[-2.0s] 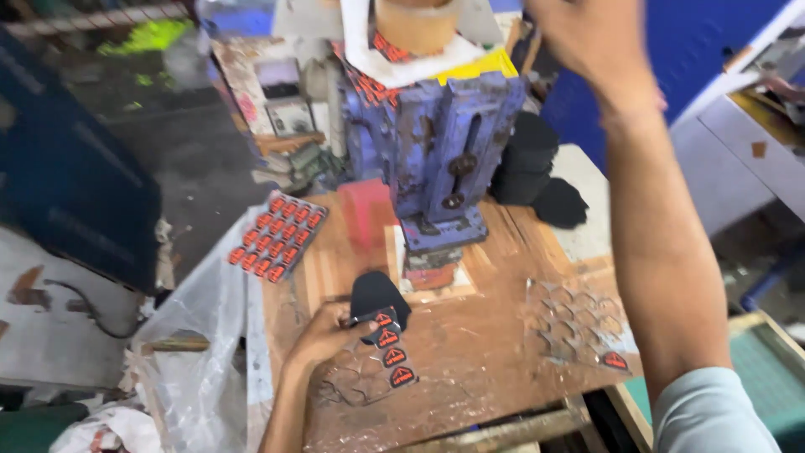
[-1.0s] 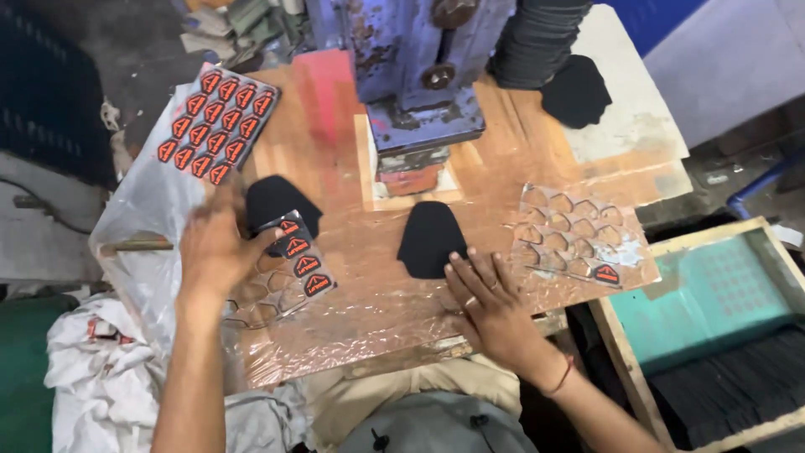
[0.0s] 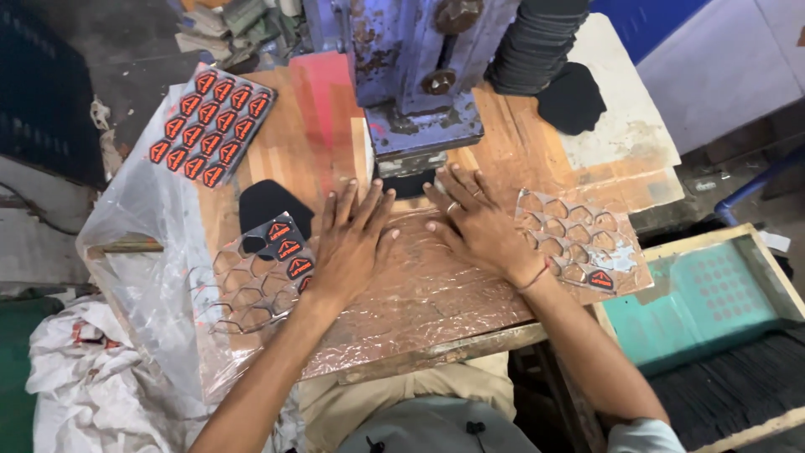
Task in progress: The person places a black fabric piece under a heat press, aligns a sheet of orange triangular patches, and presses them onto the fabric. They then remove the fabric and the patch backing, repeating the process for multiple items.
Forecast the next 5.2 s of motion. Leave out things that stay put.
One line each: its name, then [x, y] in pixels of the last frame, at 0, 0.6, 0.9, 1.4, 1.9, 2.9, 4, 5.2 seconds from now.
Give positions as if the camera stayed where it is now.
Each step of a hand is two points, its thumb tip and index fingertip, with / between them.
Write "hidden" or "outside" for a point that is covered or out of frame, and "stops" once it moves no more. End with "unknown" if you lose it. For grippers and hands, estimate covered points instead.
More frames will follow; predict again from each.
black fabric piece: [273, 214] [273, 214] [273, 214] [273, 214] [273, 214] [273, 214] [391, 244] hidden
clear backing sheet with a row of orange patches: [258, 277] [258, 277] [258, 277] [258, 277] [258, 277] [258, 277] [390, 310] [522, 248]
clear backing sheet with one orange patch: [572, 242] [583, 256] [350, 190] [366, 169] [354, 168] stops
left hand: [397, 232]/[387, 190] [395, 241]/[391, 200] [395, 243]/[391, 204] [394, 242]/[388, 198] [398, 238]/[387, 193] [400, 241]/[383, 190] [410, 254]/[407, 242] [274, 220]/[246, 195]
right hand: [431, 230]/[429, 191] [637, 279]/[636, 270] [419, 231]/[407, 202] [435, 179]/[435, 168] [424, 189]/[432, 186] [424, 224]/[426, 187] [420, 268]/[418, 246] [575, 211]/[573, 208]

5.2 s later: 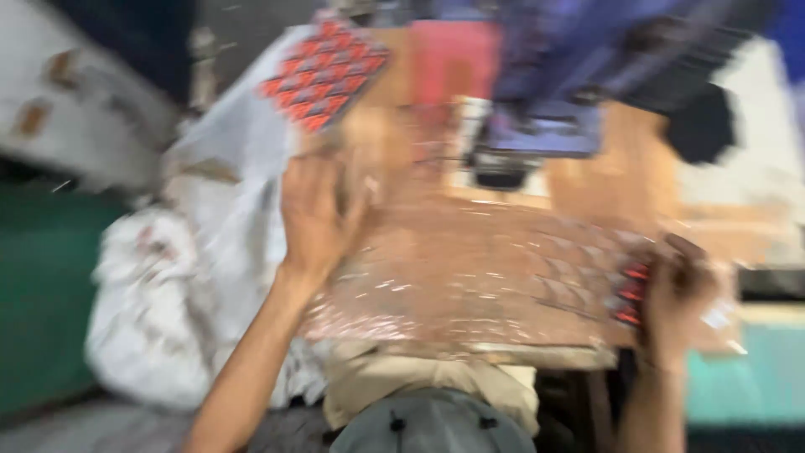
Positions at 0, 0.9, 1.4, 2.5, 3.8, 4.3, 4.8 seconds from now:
black fabric piece: [501, 176] [497, 182] [344, 187] [344, 187] [344, 187] [344, 187] [336, 170]
black fabric piece: [699, 123] [720, 128] [494, 183] stops
clear backing sheet with a row of orange patches: [591, 274] [654, 275] [654, 275] [650, 280] [448, 180] [450, 178] [462, 175]
clear backing sheet with one orange patch: [447, 145] [446, 152] [302, 194] [302, 194] [302, 194] [302, 194] [293, 192]
left hand: [350, 177]/[330, 145] [461, 200]/[476, 186] [430, 232]/[425, 184] [463, 233]/[465, 186] [451, 218]/[464, 180] [452, 217]/[464, 179] [409, 200]/[413, 177]
right hand: [663, 251]/[660, 247] [702, 190]/[697, 187] [481, 251]/[504, 195] [614, 277]/[638, 259] [503, 204]/[511, 182] [500, 202]/[510, 183] [520, 240]/[517, 218]

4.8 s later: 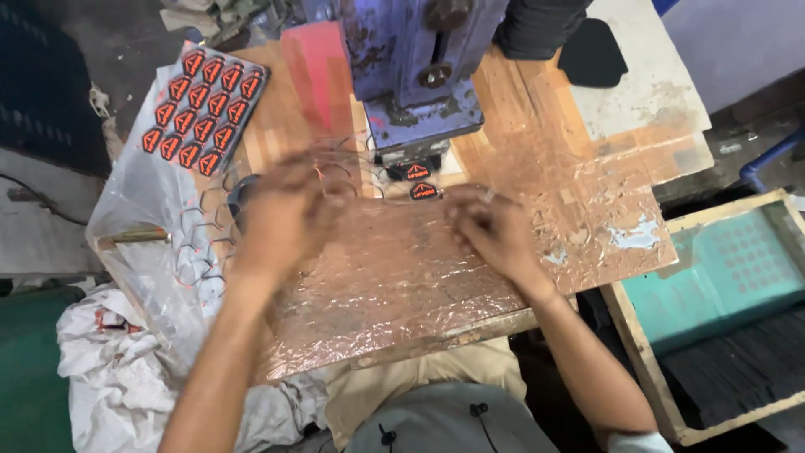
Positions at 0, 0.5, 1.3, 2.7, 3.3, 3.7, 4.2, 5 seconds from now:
black fabric piece: [247, 199] [368, 246] [341, 250] hidden hidden hidden hidden hidden
black fabric piece: [414, 166] [414, 166] [414, 166] [414, 166] [414, 166] [416, 159] [271, 188] [271, 186]
black fabric piece: [592, 54] [592, 54] [592, 54] [592, 54] [592, 54] [584, 48] [411, 184] [402, 156]
clear backing sheet with a row of orange patches: [375, 170] [375, 170] [375, 170] [375, 170] [371, 162] [376, 164] [247, 230] [240, 231]
clear backing sheet with one orange patch: [214, 233] [327, 263] [431, 340] hidden hidden hidden hidden hidden
left hand: [335, 206]/[331, 182] [353, 232]/[344, 220] [386, 285]/[380, 253] unknown
right hand: [455, 213]/[448, 192] [393, 250]/[387, 227] [502, 329]/[502, 329] [561, 181]/[543, 175] [600, 149]/[630, 106] [599, 81]/[600, 66] [432, 271]/[435, 209] [446, 205]/[446, 170]

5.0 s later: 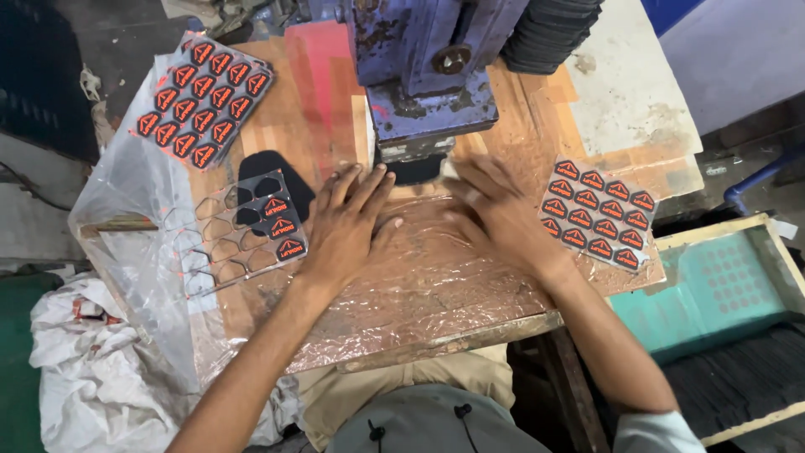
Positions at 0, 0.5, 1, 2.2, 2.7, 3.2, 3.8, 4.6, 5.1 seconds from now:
black fabric piece: [274, 189] [274, 189] [274, 189] [285, 185] [365, 246] [368, 249] hidden hidden hidden
black fabric piece: [413, 169] [412, 166] [412, 166] [412, 166] [412, 166] [412, 166] [412, 166] [368, 147] [291, 230]
clear backing sheet with a row of orange patches: [239, 233] [239, 233] [239, 233] [254, 230] [333, 295] [350, 369] [535, 225] [571, 225] [571, 225]
full sheet of orange patches: [596, 215] [627, 234] [459, 183] [463, 175] [463, 175] [463, 175] [463, 175] [440, 191] [364, 260]
left hand: [398, 223]/[388, 176] [395, 227]/[389, 180] [385, 216]/[389, 178] [299, 189]/[291, 161] [359, 242]/[349, 225] [374, 223]/[348, 212] [177, 253]/[162, 230] [392, 190]/[369, 125] [305, 252]/[304, 244]
right hand: [453, 219]/[455, 183] [650, 251]/[671, 222] [483, 184]/[495, 154] [517, 222]/[536, 184] [380, 256]/[380, 227] [401, 395]/[401, 381] [584, 189]/[584, 185] [583, 5]/outside [570, 4]/outside

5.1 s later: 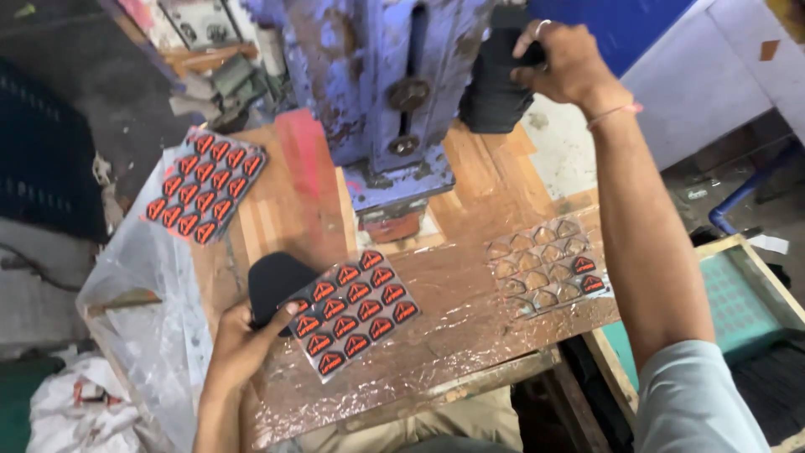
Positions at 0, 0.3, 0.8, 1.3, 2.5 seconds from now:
black fabric piece: [280, 289] [284, 289] [204, 288] stops
black fabric piece: [513, 35] [521, 31] [390, 234] [385, 221] [390, 221]
clear backing sheet with a row of orange patches: [547, 267] [547, 267] [547, 267] [547, 267] [417, 299]
full sheet of orange patches: [351, 313] [353, 318] [259, 323] stops
left hand: [295, 309]/[294, 301] [291, 303]/[292, 313] [318, 264]/[308, 230] [383, 264]/[366, 220] [382, 275]/[370, 231]
right hand: [517, 73]/[523, 50] [536, 71]/[536, 53] [409, 307]/[413, 246] [405, 263]/[406, 215] [466, 303]/[462, 286]

